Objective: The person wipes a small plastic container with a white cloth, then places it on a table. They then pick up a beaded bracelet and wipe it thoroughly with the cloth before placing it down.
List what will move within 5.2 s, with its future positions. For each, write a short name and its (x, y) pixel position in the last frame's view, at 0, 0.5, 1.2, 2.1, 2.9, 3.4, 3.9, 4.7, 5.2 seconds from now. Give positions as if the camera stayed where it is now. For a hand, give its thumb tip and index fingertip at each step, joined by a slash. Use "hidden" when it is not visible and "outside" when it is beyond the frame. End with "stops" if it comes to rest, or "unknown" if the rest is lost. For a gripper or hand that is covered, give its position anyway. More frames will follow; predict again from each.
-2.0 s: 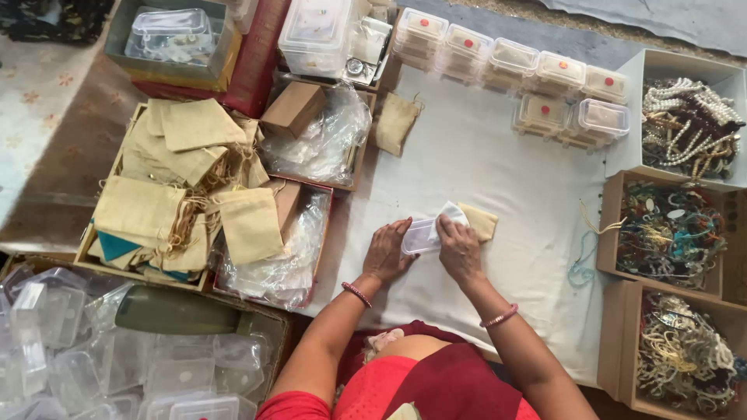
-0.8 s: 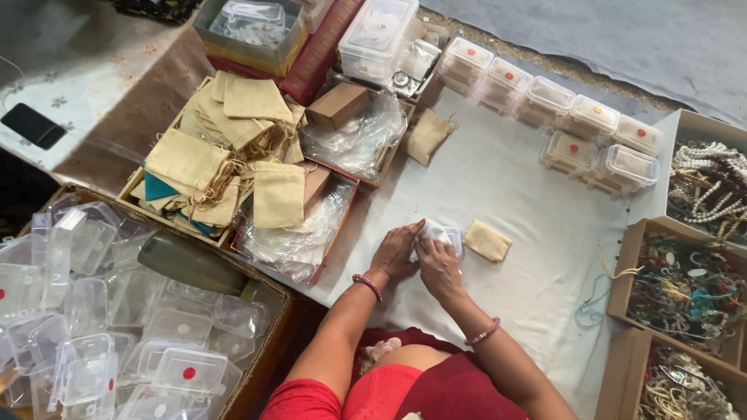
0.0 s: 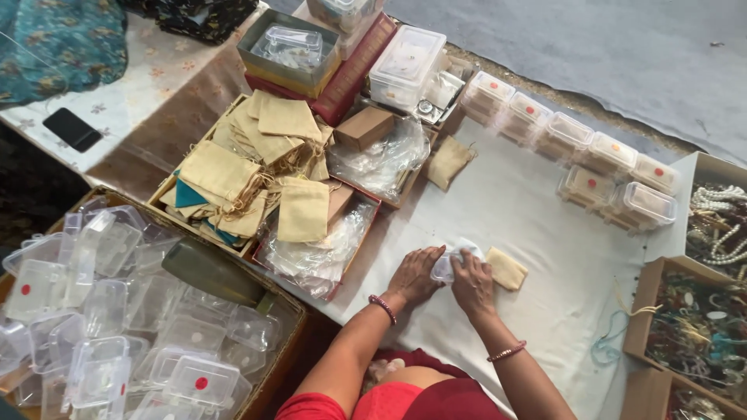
white wiping cloth: (466, 252) (454, 267) (477, 254) (488, 251) (456, 254) (457, 250) (482, 269) (482, 266) (449, 261)
left hand: (443, 285)/(442, 246) (430, 277)/(443, 246) (443, 283)/(439, 241) (443, 284)/(442, 244) (440, 281)/(440, 241) (440, 276)/(441, 240) (440, 284)/(441, 247) (447, 286)/(444, 242) (439, 282)/(440, 237)
right hand: (456, 274)/(454, 254) (447, 288)/(446, 274) (464, 266)/(463, 256) (477, 268)/(473, 251) (450, 271)/(443, 253) (443, 273)/(445, 253) (473, 287)/(464, 277) (472, 280)/(472, 264) (442, 277)/(435, 262)

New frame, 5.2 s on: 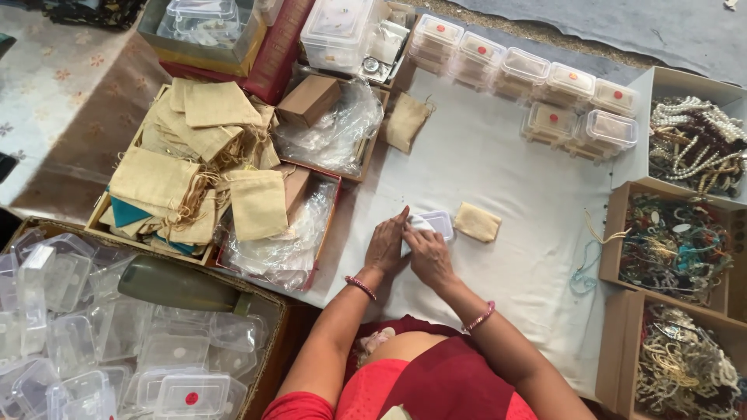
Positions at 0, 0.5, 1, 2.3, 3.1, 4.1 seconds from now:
white wiping cloth: (418, 228) (451, 224) (425, 235) (417, 229) (421, 245) (427, 220)
left hand: (413, 250)/(405, 206) (417, 250)/(407, 208) (403, 247)/(408, 210) (409, 250)/(410, 213) (409, 255)/(416, 218) (414, 247)/(406, 208)
right hand: (414, 245)/(405, 231) (444, 240)/(440, 225) (424, 258)/(409, 243) (415, 251)/(409, 224) (448, 219)/(444, 208) (413, 239)/(417, 218)

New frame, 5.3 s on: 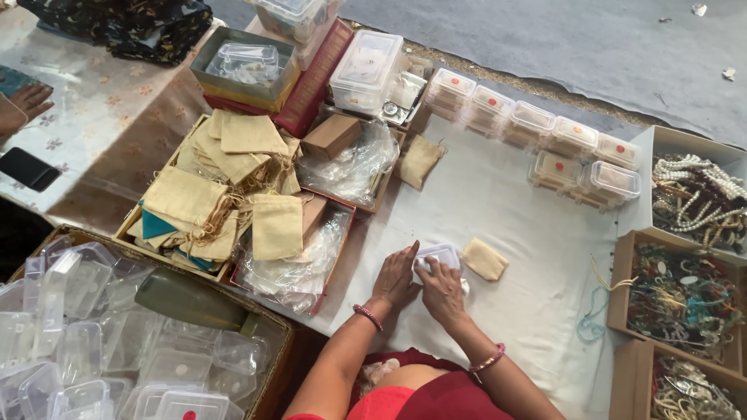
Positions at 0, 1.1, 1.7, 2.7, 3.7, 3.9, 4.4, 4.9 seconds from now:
white wiping cloth: (439, 270) (434, 266) (457, 261) (462, 249) (458, 252) (471, 273) (447, 254) (445, 255)
right hand: (426, 284)/(417, 265) (418, 269)/(418, 255) (442, 262)/(443, 245) (454, 256)/(448, 242) (454, 261)/(442, 244) (455, 269)/(452, 254) (438, 263)/(430, 245) (433, 265)/(429, 246)

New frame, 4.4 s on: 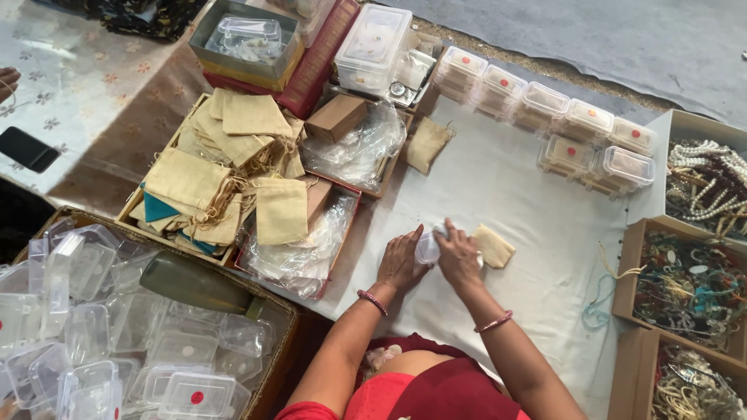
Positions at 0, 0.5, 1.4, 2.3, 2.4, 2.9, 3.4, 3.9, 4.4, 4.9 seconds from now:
white wiping cloth: (453, 239) (451, 241) (461, 237) (461, 267) (447, 265) (465, 234) (443, 247) (478, 241) (450, 234) (459, 256)
right hand: (443, 248)/(435, 230) (439, 250)/(434, 231) (450, 244)/(444, 232) (456, 275)/(449, 256) (443, 275)/(436, 256) (458, 245)/(447, 231) (433, 259)/(422, 241) (474, 251)/(460, 242) (442, 248)/(430, 229) (446, 271)/(446, 247)

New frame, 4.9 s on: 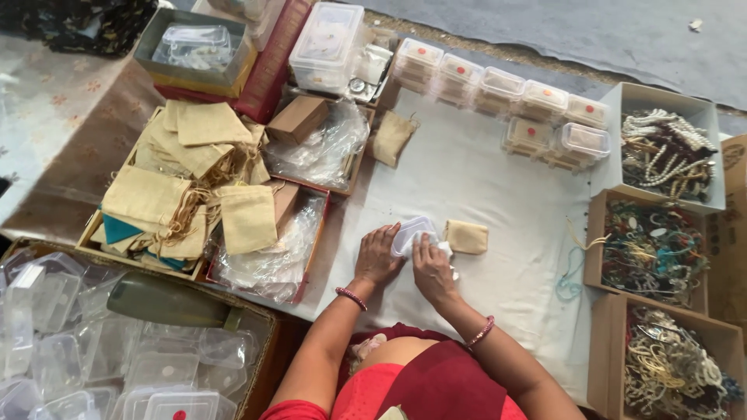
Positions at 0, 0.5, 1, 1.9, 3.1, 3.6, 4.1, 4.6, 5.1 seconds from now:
small clear plastic container: (413, 237) (414, 237) (411, 238) (409, 235) (406, 230) (405, 231) (405, 237) (405, 235) (387, 230)
white wiping cloth: (432, 245) (414, 235) (408, 237) (411, 272) (394, 234) (391, 229) (389, 232) (381, 247) (399, 211)
left hand: (403, 258)/(397, 222) (386, 231)/(408, 247) (387, 235)/(403, 256) (390, 225)/(403, 237) (383, 227)/(409, 242) (391, 230)/(412, 226) (386, 243)/(408, 256) (387, 239)/(403, 233) (389, 253)/(365, 211)
right hand: (421, 261)/(418, 237) (402, 251)/(404, 231) (393, 257)/(406, 223) (427, 285)/(401, 266) (392, 257)/(390, 231) (387, 249)/(388, 224) (388, 252)/(389, 227) (380, 264)/(377, 241) (406, 225)/(403, 210)

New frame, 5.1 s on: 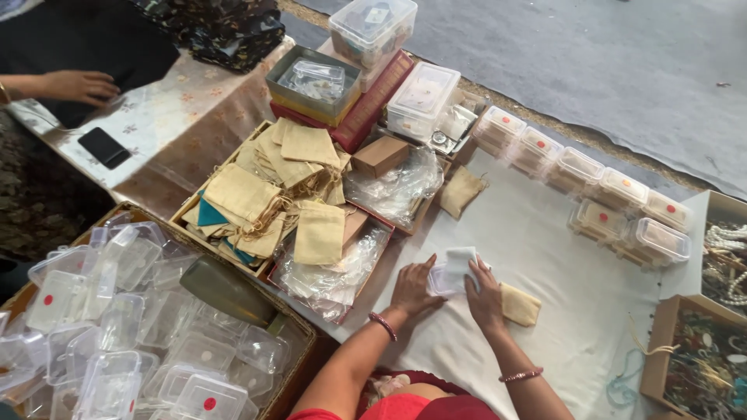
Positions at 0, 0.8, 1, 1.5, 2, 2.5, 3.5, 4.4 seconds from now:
white wiping cloth: (466, 262) (439, 279) (453, 269) (471, 262) (442, 288) (476, 260) (464, 271) (482, 275)
left hand: (445, 302)/(432, 254) (433, 291)/(428, 251) (439, 299)/(428, 252) stops
right hand: (470, 278)/(470, 263) (432, 295)/(436, 281) (443, 289)/(441, 272) (467, 274)/(466, 260) (452, 308)/(440, 291) (478, 273)/(471, 265) (460, 285)/(450, 268) (477, 288)/(471, 281)

